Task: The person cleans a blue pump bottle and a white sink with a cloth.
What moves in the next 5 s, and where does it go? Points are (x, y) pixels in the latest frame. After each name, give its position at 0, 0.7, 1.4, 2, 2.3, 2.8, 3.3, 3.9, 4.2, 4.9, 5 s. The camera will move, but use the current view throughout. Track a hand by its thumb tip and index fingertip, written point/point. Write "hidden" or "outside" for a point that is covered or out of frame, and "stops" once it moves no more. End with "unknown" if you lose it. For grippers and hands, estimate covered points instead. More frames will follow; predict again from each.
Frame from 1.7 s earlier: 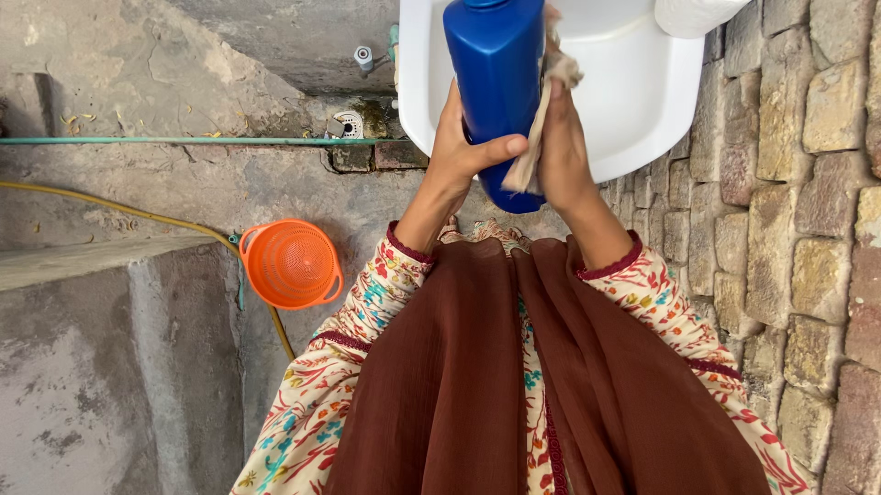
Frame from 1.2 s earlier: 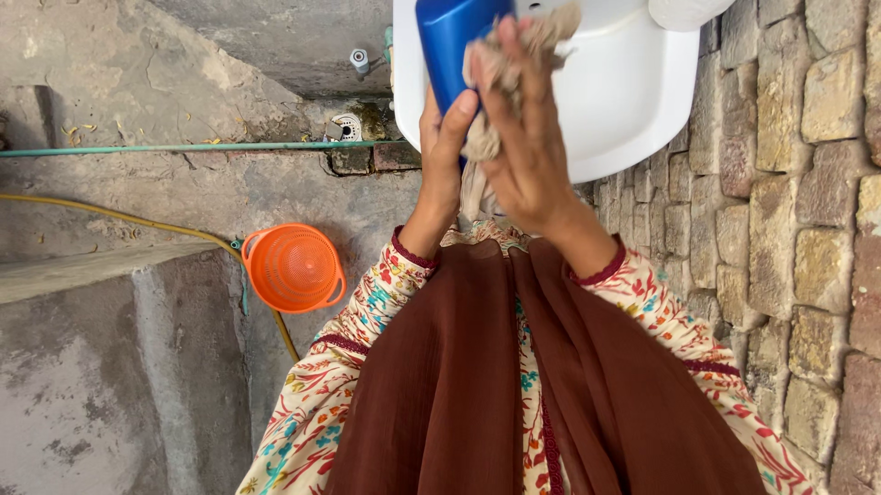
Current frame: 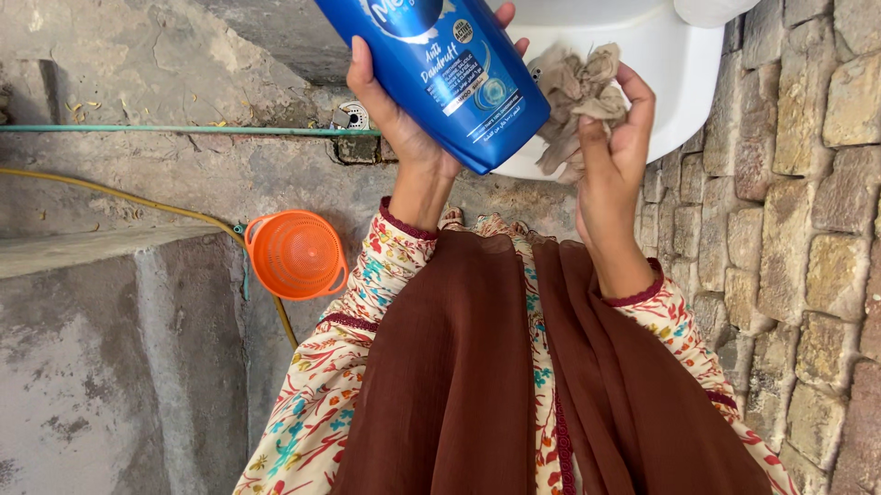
blue pump bottle: (440, 66) (435, 59) (447, 53) (435, 77) (447, 73) (450, 79) (472, 67) (483, 62) (492, 64) (466, 67) (463, 68)
beige cloth: (581, 103) (541, 115) (496, 137) (501, 160) (497, 155) (503, 170) (501, 164) (573, 137) (584, 134) (533, 133) (537, 130)
left hand: (349, 51)/outside (367, 53)/(420, 18) (414, 63)/(438, 49) (391, 65)/(426, 51) (413, 65)/(448, 61) (405, 54)/(448, 49) (446, 57)/(469, 54) (415, 33)/(462, 8) (455, 36)/(489, 16) (453, 33)/(462, 24) (452, 32)/(463, 23)
right hand: (583, 119)/(603, 78) (541, 156)/(515, 141) (513, 154)/(483, 126) (536, 165)/(494, 139) (526, 162)/(488, 135) (537, 174)/(495, 154) (542, 161)/(495, 142) (572, 120)/(570, 100) (582, 109)/(582, 91) (542, 134)/(502, 128) (562, 134)/(523, 111)

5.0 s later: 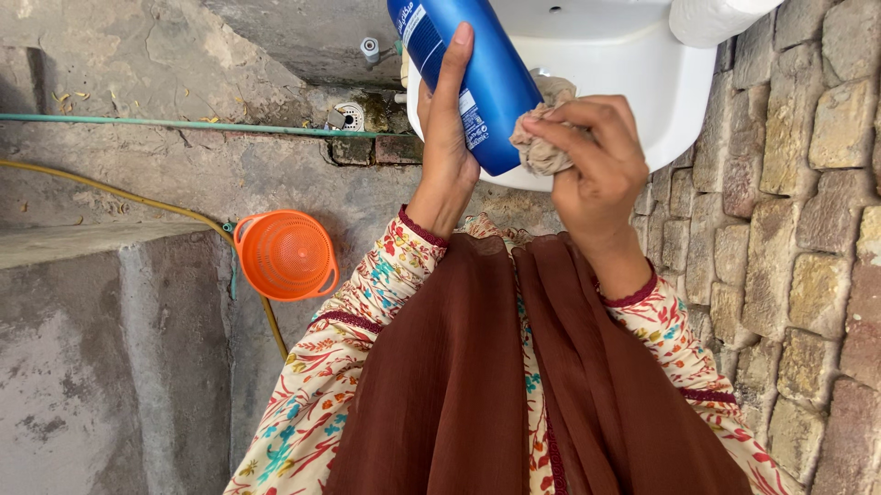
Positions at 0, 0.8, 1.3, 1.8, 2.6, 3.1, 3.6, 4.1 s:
blue pump bottle: (471, 76) (476, 77) (475, 70) (480, 76) (499, 82) (536, 83) (545, 130) (565, 116)
beige cloth: (542, 140) (560, 141) (539, 149) (568, 148) (590, 150) (570, 121) (628, 74) (651, 110)
left hand: (462, 41)/(471, 31) (472, 44)/(474, 39) (470, 41)/(472, 37) (478, 41)/(480, 31) (486, 47)/(499, 37) (462, 67)/(524, 74) (529, 117)/(529, 108) (560, 143)/(549, 71)
right hand: (567, 145)/(530, 121) (574, 137)/(546, 118) (557, 167)/(523, 150) (571, 151)/(547, 136) (599, 144)/(579, 128) (522, 145)/(499, 133) (623, 57)/(612, 26) (671, 74)/(666, 47)

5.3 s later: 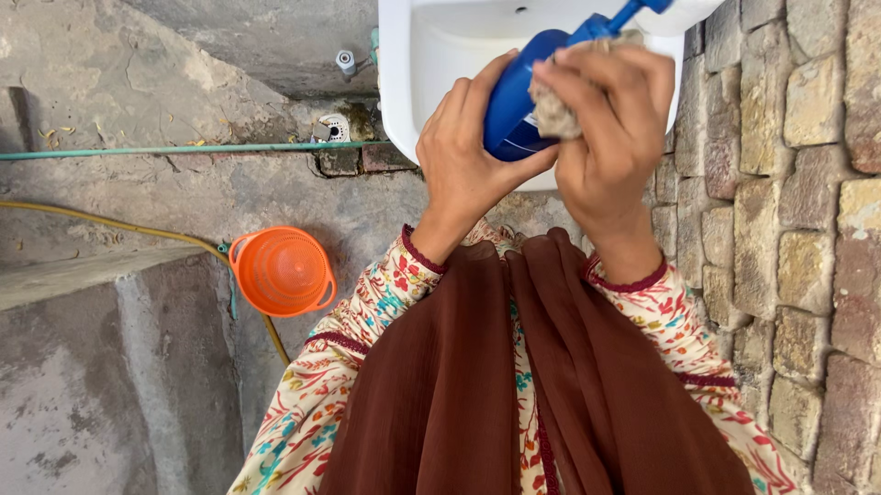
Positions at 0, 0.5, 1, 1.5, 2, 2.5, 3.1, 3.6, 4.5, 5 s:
blue pump bottle: (523, 99) (497, 95) (493, 92) (500, 122) (495, 137) (487, 108) (516, 132) (496, 84) (477, 77) (443, 89)
beige cloth: (557, 102) (629, 102) (600, 83) (535, 78) (555, 61) (542, 109) (569, 39) (538, 127) (524, 139) (525, 128)
left hand: (556, 144)/(507, 57) (523, 104)/(474, 36) (521, 95)/(454, 34) (467, 85)/(523, 86) (457, 89)/(518, 74) (433, 79)/(518, 73) (472, 93)/(540, 98) (438, 59)/(510, 68) (417, 35)/(470, 29) (384, 54)/(447, 36)
right hand: (576, 102)/(540, 70) (635, 82)/(612, 61) (599, 71)/(579, 44) (535, 116)/(548, 32) (483, 186)/(475, 76) (479, 231)/(515, 108) (563, 106)/(555, 20) (455, 267)/(467, 146) (483, 213)/(459, 184) (512, 159)/(509, 141)

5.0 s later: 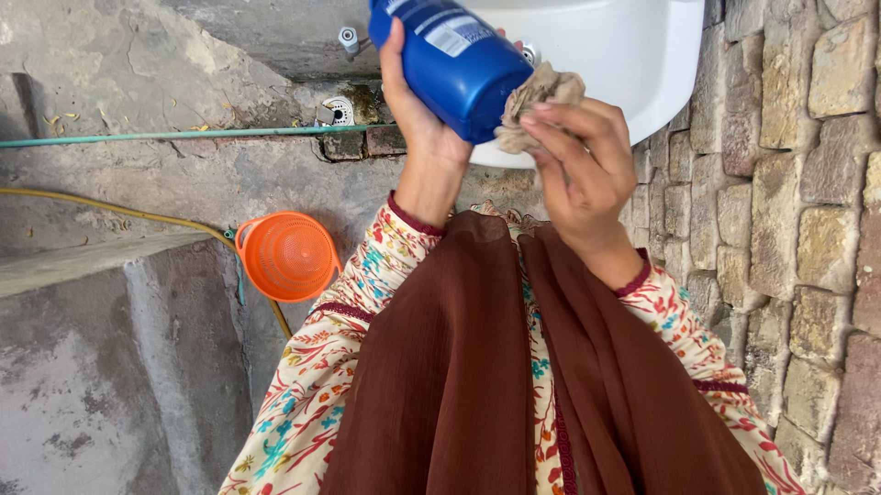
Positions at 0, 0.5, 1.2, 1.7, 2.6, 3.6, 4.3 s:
blue pump bottle: (452, 66) (450, 78) (454, 74) (457, 76) (510, 116) (551, 164) (525, 193)
beige cloth: (537, 104) (524, 97) (517, 122) (559, 98) (561, 73) (572, 51) (523, 111)
left hand: (391, 28)/(455, 10) (403, 58)/(446, 46) (402, 50)/(451, 39) (397, 44)/(471, 27) (539, 157)/(517, 71) (535, 217)/(562, 116) (503, 230)/(538, 159)
right hand: (522, 138)/(520, 118) (511, 114)/(491, 116) (502, 145)/(477, 150) (583, 112)/(563, 98) (538, 84)/(557, 69) (609, 80)/(600, 46) (563, 144)/(554, 132)

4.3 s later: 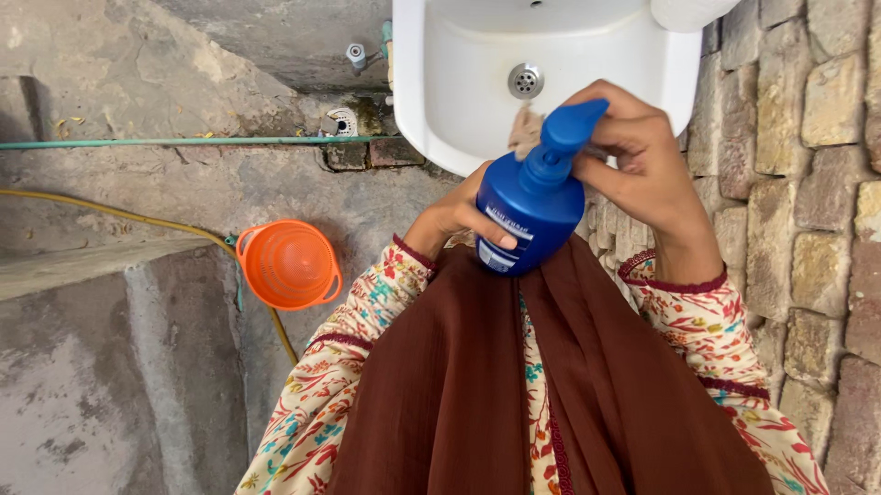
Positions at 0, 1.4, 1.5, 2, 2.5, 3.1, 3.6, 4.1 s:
blue pump bottle: (529, 209) (514, 202) (515, 202) (526, 200) (531, 194) (545, 230) (500, 205) (490, 197)
beige cloth: (529, 131) (575, 166) (577, 171) (528, 121) (538, 114) (511, 170) (542, 154) (531, 146)
left hand: (506, 244)/(542, 176) (495, 226)/(515, 151) (493, 226)/(515, 150) (515, 234)/(539, 166) (522, 234)/(540, 151) (514, 273)/(547, 209) (478, 242)/(515, 171) (474, 227)/(504, 152)
right hand: (567, 163)/(558, 152) (553, 144)/(542, 123) (553, 145)/(542, 127) (560, 135)/(551, 119) (570, 137)/(558, 119) (547, 187)/(533, 169) (548, 169)/(538, 144) (539, 156)/(533, 133)

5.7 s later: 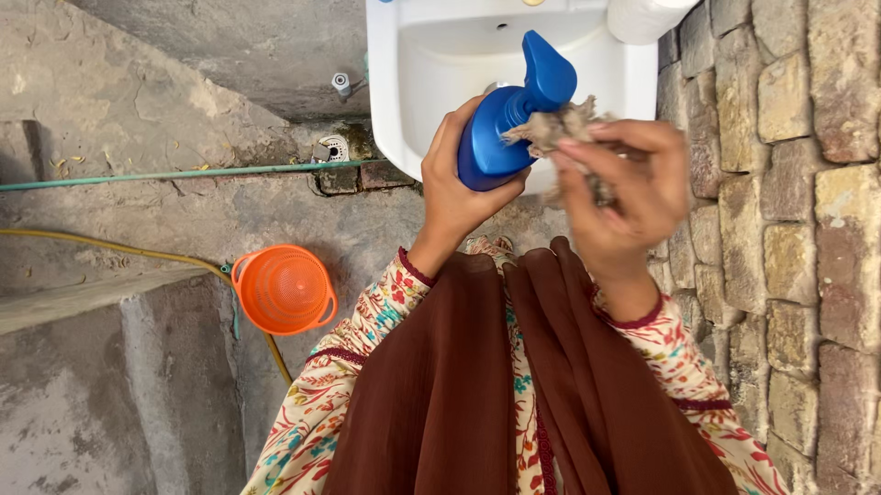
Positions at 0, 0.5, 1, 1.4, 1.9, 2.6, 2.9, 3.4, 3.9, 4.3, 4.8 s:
blue pump bottle: (498, 138) (524, 157) (572, 207) (558, 242) (540, 210) (522, 171) (508, 145) (482, 135) (612, 125) (698, 110) (695, 60)
beige cloth: (562, 132) (565, 159) (610, 131) (570, 186) (576, 152) (592, 160) (562, 157) (559, 169) (627, 171) (665, 172) (674, 119)
left hand: (527, 169)/(486, 92) (548, 192)/(515, 113) (559, 262)/(587, 166) (520, 278)/(570, 201) (539, 251)/(551, 169) (539, 218)/(526, 138) (533, 184)/(502, 103) (510, 172)/(473, 98) (553, 190)/(559, 96) (611, 211)/(610, 140) (575, 158)/(571, 122)
right hand: (561, 147)/(569, 138) (566, 135)/(565, 132) (622, 122)/(627, 117) (636, 178)/(595, 187) (592, 145)/(578, 155) (582, 136)/(590, 133) (558, 151)/(558, 143) (574, 138)/(569, 137) (544, 175)/(622, 126) (680, 121)/(739, 94) (679, 71)/(737, 47)

